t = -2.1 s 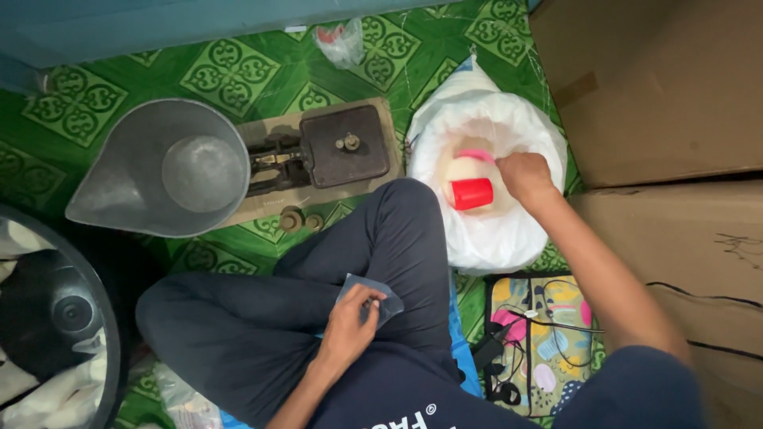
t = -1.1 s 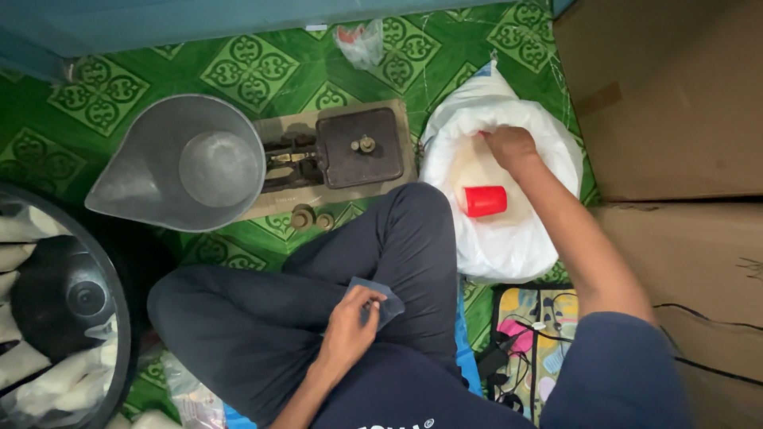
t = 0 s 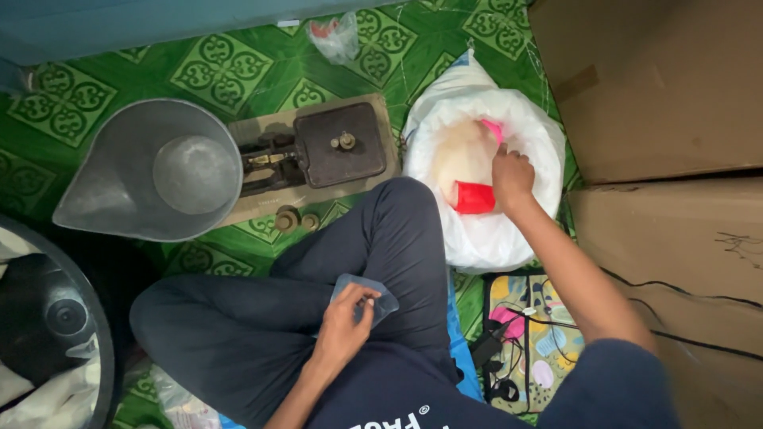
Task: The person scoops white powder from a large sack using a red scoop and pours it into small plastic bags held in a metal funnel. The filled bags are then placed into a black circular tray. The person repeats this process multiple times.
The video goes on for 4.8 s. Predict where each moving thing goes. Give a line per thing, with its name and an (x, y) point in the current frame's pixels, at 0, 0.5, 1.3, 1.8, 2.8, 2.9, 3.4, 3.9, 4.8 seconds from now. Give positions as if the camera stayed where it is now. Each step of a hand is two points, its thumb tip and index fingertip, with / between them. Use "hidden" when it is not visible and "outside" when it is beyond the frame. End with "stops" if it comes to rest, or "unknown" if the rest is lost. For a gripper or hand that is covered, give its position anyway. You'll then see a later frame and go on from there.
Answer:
pink plastic scoop: (497, 135) (486, 149) (500, 133) (512, 123) stops
red plastic cup: (473, 198) (473, 198) (473, 198) (473, 198) (503, 178) (504, 177) (489, 175) (510, 170) (534, 158)
small clear plastic bag: (368, 299) (368, 298) (368, 301) (373, 299) (387, 281) (387, 275) (424, 222) (454, 178) (480, 163)
left hand: (368, 302)/(379, 298) (368, 300)/(380, 297) (367, 302)/(378, 300) (368, 301)/(380, 300) (383, 281)/(395, 279) (386, 277)/(398, 274) (419, 225)/(434, 214) (454, 173)/(465, 163) (477, 164)/(482, 149)
right hand: (506, 170)/(507, 146) (509, 176)/(499, 174) (526, 119)/(517, 123) (496, 143)/(526, 96) (486, 194)/(519, 164) (491, 189)/(522, 163) (470, 186)/(491, 163) (515, 171)/(527, 157) (501, 166)/(540, 137)

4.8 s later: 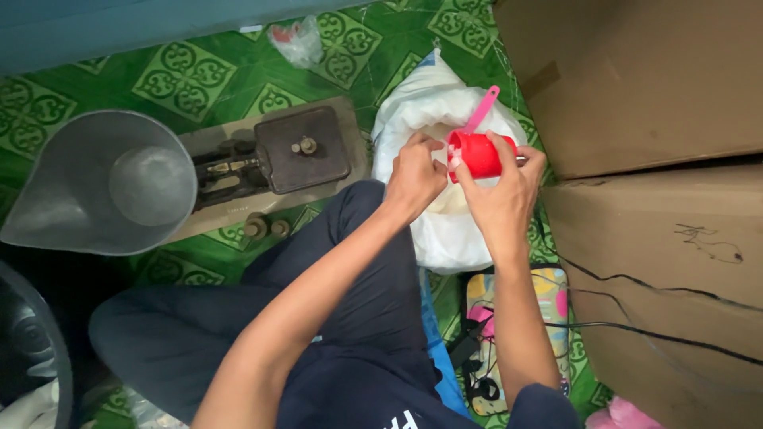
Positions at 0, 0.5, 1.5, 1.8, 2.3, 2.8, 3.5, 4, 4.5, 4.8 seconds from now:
red plastic cup: (479, 155) (478, 152) (485, 153) (497, 154) (452, 171) (466, 166) (470, 153) (473, 149) stops
small clear plastic bag: (440, 161) (439, 159) (441, 167) (429, 165) (415, 167) (422, 163) (432, 159) (436, 154) stops
left hand: (435, 162)/(442, 147) (440, 161)/(446, 144) (434, 166)/(443, 145) (418, 165)/(427, 145) (407, 165)/(416, 145) (409, 161)/(420, 144) (426, 163)/(432, 141) (436, 163)/(441, 139) (440, 164)/(447, 140) (441, 162)/(449, 138)
right hand: (455, 164)/(491, 133) (445, 170)/(481, 134) (469, 163)/(504, 129) (490, 159)/(521, 139) (432, 185)/(452, 158) (466, 170)/(485, 151) (458, 165)/(495, 129) (445, 165)/(489, 126) stops

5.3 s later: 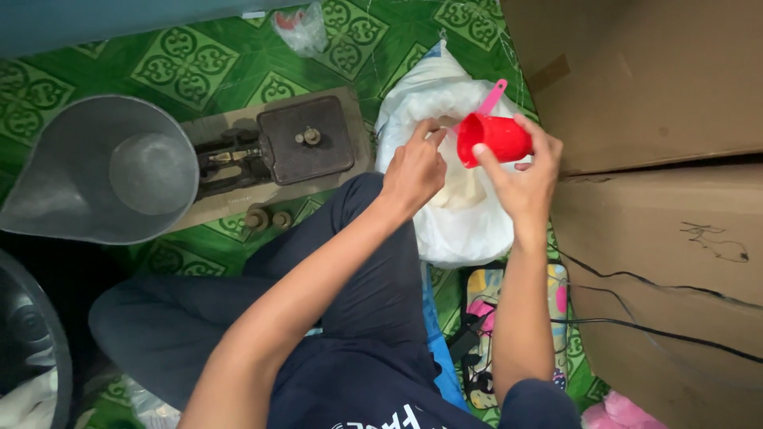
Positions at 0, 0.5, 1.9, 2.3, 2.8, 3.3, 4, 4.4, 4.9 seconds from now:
red plastic cup: (492, 139) (455, 167) (484, 144) (480, 143) (488, 140) (478, 159) (446, 172) stops
small clear plastic bag: (448, 155) (428, 156) (445, 151) (442, 153) (444, 151) (430, 153) (392, 153) (304, 170) (145, 188)
left hand: (435, 158)/(444, 134) (417, 158)/(426, 136) (444, 157)/(449, 131) (446, 160)/(454, 132) (439, 158)/(444, 133) (423, 155)/(431, 131) (393, 159)/(403, 122) (280, 194)/(288, 149) (62, 230)/(81, 220)
right hand: (475, 150)/(518, 116) (436, 180)/(460, 155) (454, 162)/(492, 120) (450, 162)/(488, 120) (455, 159)/(498, 118) (455, 172)/(482, 146) (463, 189)/(485, 165) (360, 153)/(365, 131) (124, 153)/(108, 146)

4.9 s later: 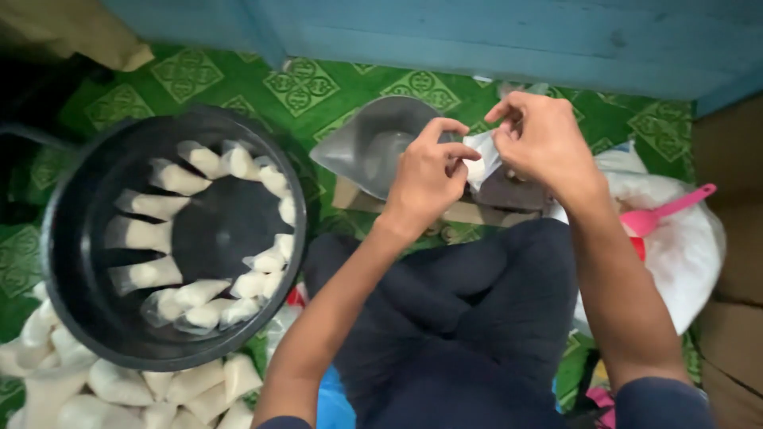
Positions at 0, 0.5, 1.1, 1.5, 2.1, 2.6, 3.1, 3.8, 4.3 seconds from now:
small clear plastic bag: (480, 158) (409, 146) (422, 160) (436, 165) (431, 165) (432, 167) (430, 168) (411, 161) (411, 161)
left hand: (456, 162)/(474, 159) (394, 147)/(399, 123) (414, 160)/(418, 142) (428, 167)/(434, 151) (431, 170)/(439, 157) (433, 175)/(440, 154) (441, 168)/(442, 144) (703, 313)/(717, 290) (689, 242)/(660, 233)
right hand: (504, 130)/(493, 122) (420, 137)/(412, 127) (431, 154)/(432, 142) (445, 154)/(446, 141) (433, 163)/(436, 151) (440, 154)/(440, 150) (471, 149)/(474, 143) (692, 269)/(660, 246) (646, 274)/(695, 253)

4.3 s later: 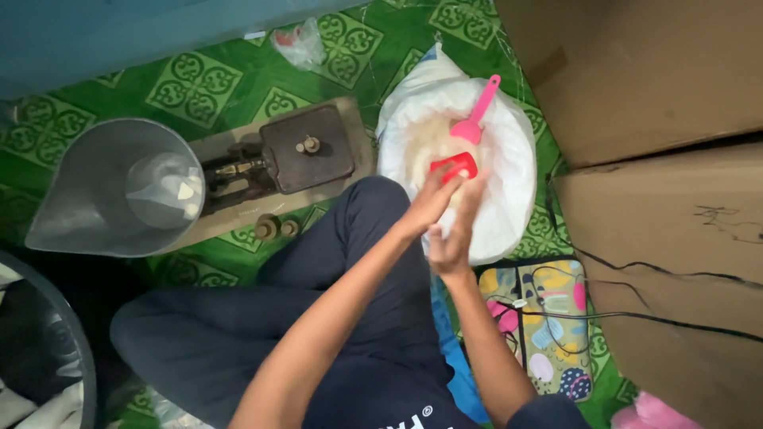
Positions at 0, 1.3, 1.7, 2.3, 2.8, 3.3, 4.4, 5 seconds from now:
red plastic cup: (454, 167) (454, 169) (461, 164) (465, 168) (471, 155) (357, 139) (197, 153) (199, 155)
left hand: (469, 168)/(459, 158) (316, 321)/(307, 303) (308, 328)/(301, 314) (308, 328)/(301, 315) (304, 329)/(300, 314) (297, 332)/(293, 315) (152, 216)/(142, 197) (150, 207)/(145, 201)
right hand: (430, 227)/(472, 181) (438, 189)/(472, 161) (449, 177)/(470, 143) (472, 175)/(483, 155) (479, 166)/(491, 141) (343, 154)/(353, 116) (162, 188)/(158, 129) (162, 194)/(161, 134)

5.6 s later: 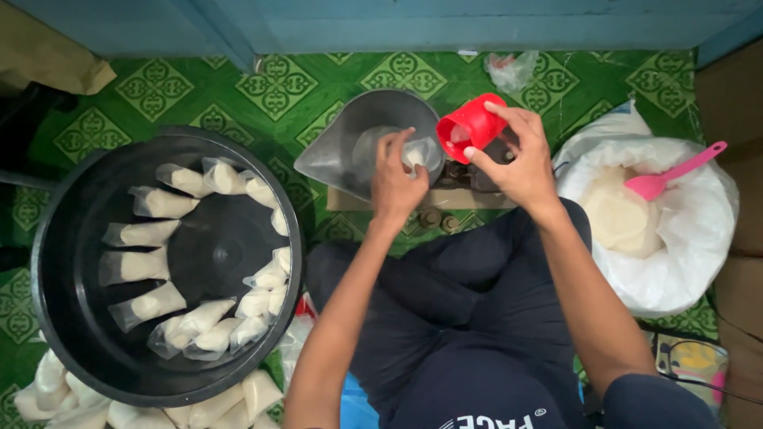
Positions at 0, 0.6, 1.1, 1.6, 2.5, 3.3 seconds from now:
red plastic cup: (471, 126) (437, 128) (432, 130) (431, 132) (517, 139) (665, 213)
small clear plastic bag: (420, 155) (413, 159) (414, 158) (413, 158) (409, 160) (389, 165)
left hand: (418, 171)/(415, 131) (414, 172)/(390, 136) (416, 171)/(394, 136) (415, 170)/(394, 133) (411, 185)/(396, 147) (479, 324)/(471, 305)
right hand: (464, 152)/(489, 101) (434, 166)/(444, 115) (430, 167)/(435, 121) (430, 168)/(432, 125) (522, 152)/(543, 116) (644, 227)/(683, 209)

